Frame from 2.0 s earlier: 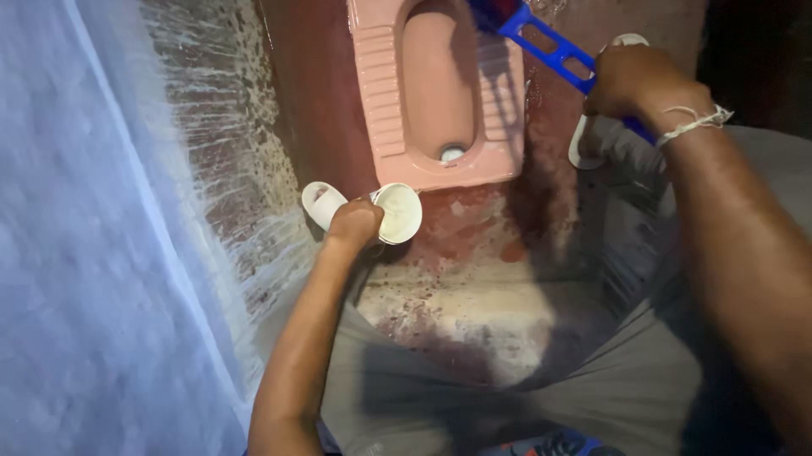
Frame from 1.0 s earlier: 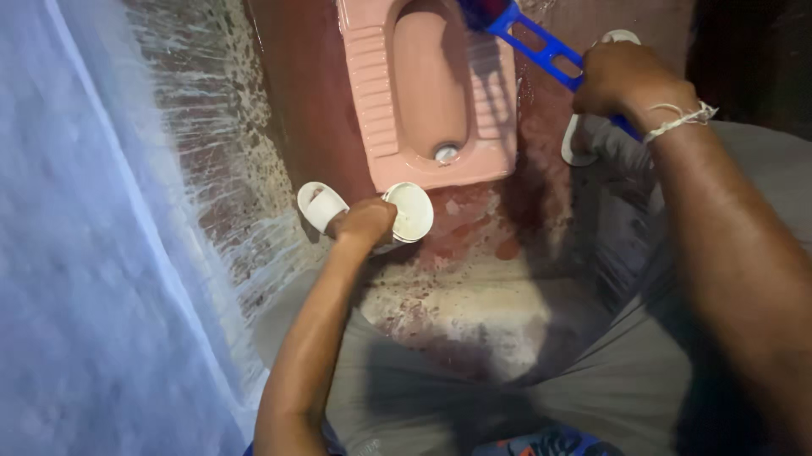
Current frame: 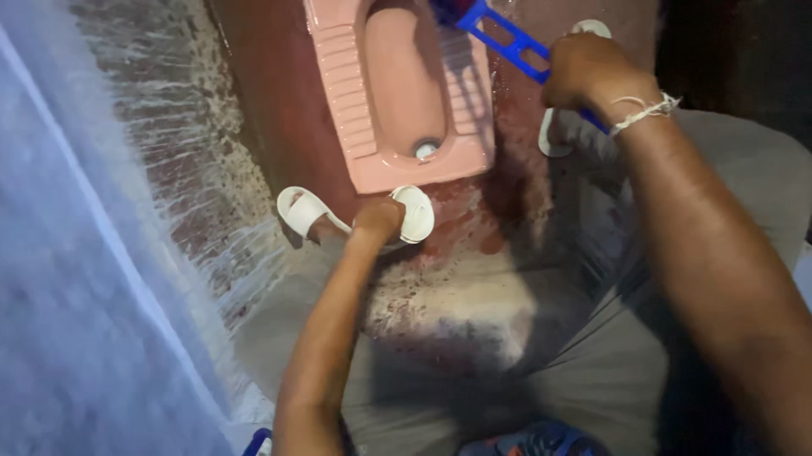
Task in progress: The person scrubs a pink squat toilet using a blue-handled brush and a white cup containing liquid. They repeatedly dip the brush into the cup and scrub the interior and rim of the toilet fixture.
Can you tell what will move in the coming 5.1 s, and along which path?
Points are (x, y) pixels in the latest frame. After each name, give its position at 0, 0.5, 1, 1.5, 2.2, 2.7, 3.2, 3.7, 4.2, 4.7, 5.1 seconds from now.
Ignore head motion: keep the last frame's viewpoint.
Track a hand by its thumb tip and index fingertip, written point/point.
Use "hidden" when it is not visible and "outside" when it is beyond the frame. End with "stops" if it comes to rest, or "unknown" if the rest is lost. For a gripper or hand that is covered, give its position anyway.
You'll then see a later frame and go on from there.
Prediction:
white cup with blue label: (412, 217) (448, 204) (457, 208) (468, 186) (466, 153) (467, 122) (466, 130) (465, 112) (450, 101) (447, 84) (445, 74)
blue-handled toilet brush: (515, 43) (512, 46) (513, 48) (528, 28) outside outside outside outside outside outside outside
left hand: (391, 220)/(393, 216) (426, 214)/(429, 209) (451, 221)/(438, 205) (466, 206)/(454, 191) (470, 174)/(458, 165) (472, 142)/(456, 133) (470, 137)/(451, 127) (467, 120)/(447, 113) (445, 107)/(433, 87) (440, 92)/(428, 65) (440, 74)/(429, 49)
right hand: (557, 98)/(563, 80) (555, 101)/(560, 80) (555, 104)/(561, 81) (568, 88)/(574, 66) (680, 5)/outside (671, 15)/outside (682, 7)/outside (681, 2)/outside (673, 8)/outside (671, 7)/outside (673, 3)/outside

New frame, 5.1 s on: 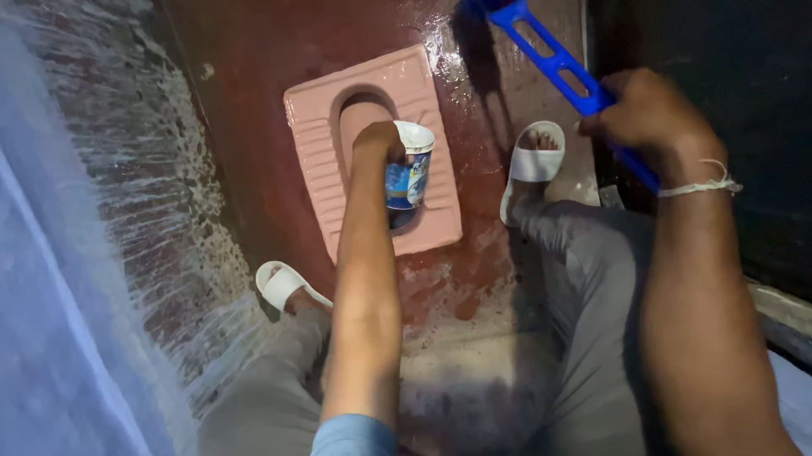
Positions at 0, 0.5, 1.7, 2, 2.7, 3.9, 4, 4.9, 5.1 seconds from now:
white cup with blue label: (409, 165) (407, 150) (299, 116) (283, 134) (273, 188) (325, 288) (334, 293) (403, 307) (417, 300)
blue-handled toilet brush: (553, 63) (556, 63) (556, 65) (555, 66) (552, 77) (554, 83) (549, 86) (540, 99) (537, 100)
left hand: (404, 166)/(393, 144) (400, 143)/(389, 123) (290, 114)/(284, 105) (275, 138)/(264, 122) (264, 195)/(250, 179) (312, 283)/(311, 278) (322, 290)/(319, 282) (395, 307)/(388, 294) (409, 303)/(403, 292)
right hand: (583, 129)/(596, 106) (577, 127)/(593, 99) (582, 128)/(595, 108) (581, 130)/(593, 108) (580, 138)/(600, 91) (594, 144)/(608, 120) (593, 148)/(610, 120) (578, 156)/(592, 129) (579, 157)/(595, 140)

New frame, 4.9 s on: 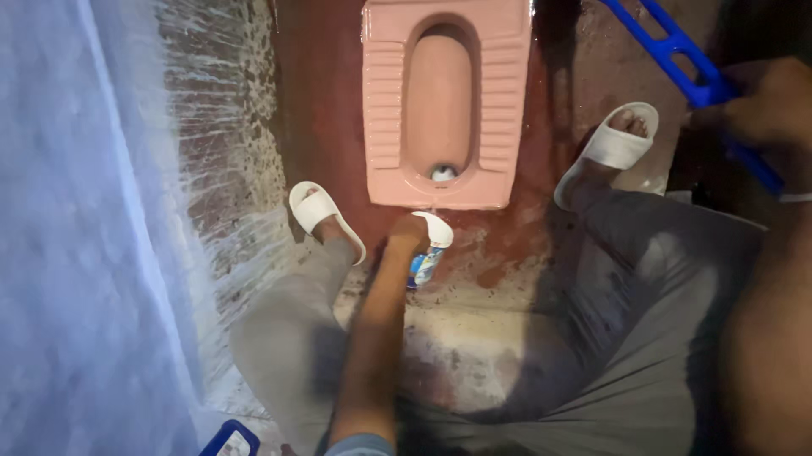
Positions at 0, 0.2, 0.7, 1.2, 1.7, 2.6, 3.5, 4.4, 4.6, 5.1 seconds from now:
white cup with blue label: (430, 247) (446, 245) (484, 232) (495, 188) (496, 119) (333, 83) (235, 96) (233, 89) (240, 80) (243, 87)
blue-handled toilet brush: (670, 51) (666, 50) (664, 48) (668, 43) (673, 37) (606, 53) (400, 117) (441, 72) (482, 71) (454, 69)
left hand: (423, 245)/(419, 232) (438, 245)/(434, 233) (482, 226)/(474, 208) (491, 177)/(480, 164) (483, 101)/(468, 92) (348, 129)/(326, 122) (268, 132)/(245, 131) (271, 124)/(250, 124) (277, 120)/(254, 118) (278, 121)/(256, 121)
right hand: (688, 125)/(715, 99) (691, 126)/(715, 112) (695, 124)/(716, 99) (691, 121)/(712, 100) (692, 121)/(713, 100) (621, 130)/(639, 104) (428, 207)/(431, 174) (493, 158)/(487, 122) (508, 170)/(514, 137) (488, 152)/(492, 126)

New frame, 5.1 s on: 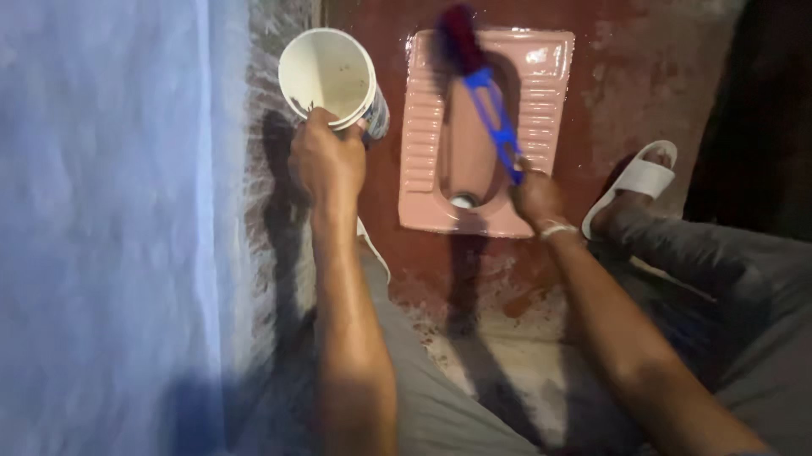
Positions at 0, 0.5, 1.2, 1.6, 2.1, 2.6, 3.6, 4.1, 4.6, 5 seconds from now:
white cup with blue label: (332, 84) (334, 77) (339, 78) (334, 78) (340, 75) (335, 81) (345, 83) (373, 97) (375, 115) (385, 128)
blue-handled toilet brush: (488, 104) (454, 114) (556, 181) (567, 129) (567, 134) (552, 200) (570, 258) (511, 283) (495, 289) (553, 287)
left hand: (361, 122)/(336, 120) (363, 119)/(337, 118) (368, 115)/(342, 114) (362, 118)/(340, 118) (368, 119)/(341, 118) (367, 116)/(343, 112) (373, 119)/(346, 117) (391, 122)/(365, 119) (386, 125)/(356, 113) (382, 126)/(357, 118)
right hand: (518, 181)/(519, 158) (466, 194)/(484, 167) (574, 249)/(579, 219) (578, 209)/(588, 183) (584, 220)/(589, 191) (581, 268)/(583, 242) (590, 323)/(599, 309) (548, 349)/(548, 324) (525, 357)/(530, 323) (591, 352)/(593, 330)

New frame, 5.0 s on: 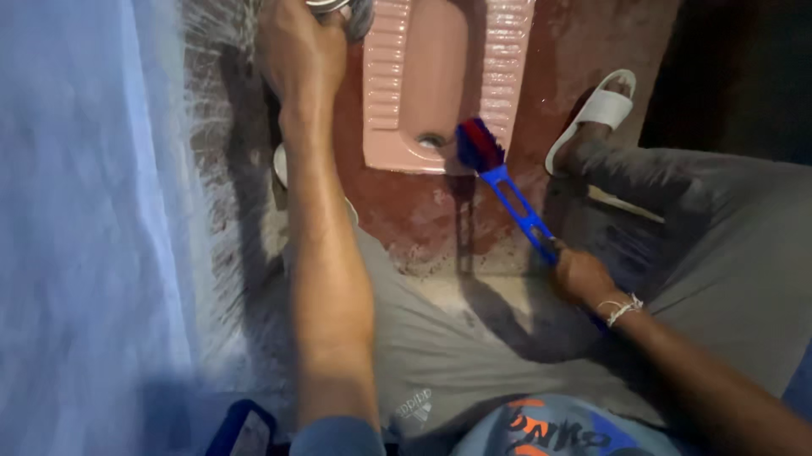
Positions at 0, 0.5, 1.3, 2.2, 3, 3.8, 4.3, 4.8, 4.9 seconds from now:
white cup with blue label: (343, 10) outside (340, 7) (343, 5) (335, 6) outside outside outside outside
blue-handled toilet brush: (520, 210) (529, 215) (536, 212) (434, 192) (455, 209) (436, 163) (523, 131) (510, 150) (529, 97)
left hand: (339, 7)/outside (340, 8)/outside (338, 11)/outside (341, 12)/outside (331, 5)/outside (339, 11)/(308, 3) (331, 10)/(303, 8) stops
right hand: (556, 268)/(558, 249) (555, 275)/(562, 258) (553, 268)/(561, 258) (478, 248)/(475, 222) (483, 269)/(490, 242) (440, 205)/(438, 205) (566, 161)/(570, 158) (553, 175)/(558, 173) (565, 125)/(572, 125)

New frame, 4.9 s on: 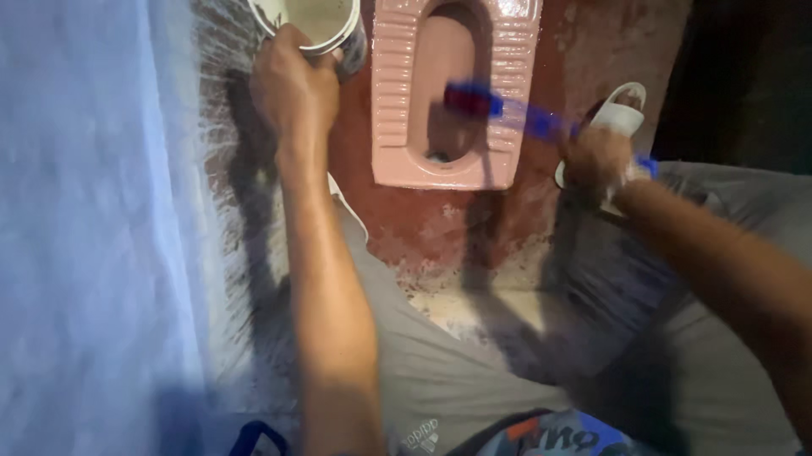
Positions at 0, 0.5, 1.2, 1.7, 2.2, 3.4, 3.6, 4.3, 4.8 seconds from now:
white cup with blue label: (312, 23) (310, 11) outside (310, 2) outside outside outside outside outside
blue-handled toilet brush: (533, 122) (522, 151) (516, 162) (528, 85) (520, 78) (434, 139) (428, 196) (436, 149) (431, 188)
left hand: (335, 49)/(307, 49) (334, 52)/(309, 47) (330, 42)/(307, 39) (333, 44)/(311, 41) (333, 43)/(313, 36) (332, 44)/(312, 38) (334, 46)/(316, 40) (341, 41)/(321, 34) (344, 49)/(323, 38)
right hand: (569, 149)/(576, 148) (565, 157)/(573, 150) (554, 174)/(575, 182) (568, 112)/(590, 118) (558, 134)/(558, 110) (436, 174)/(433, 178) (429, 211)/(430, 225) (430, 202)/(435, 208) (433, 225)/(433, 216)

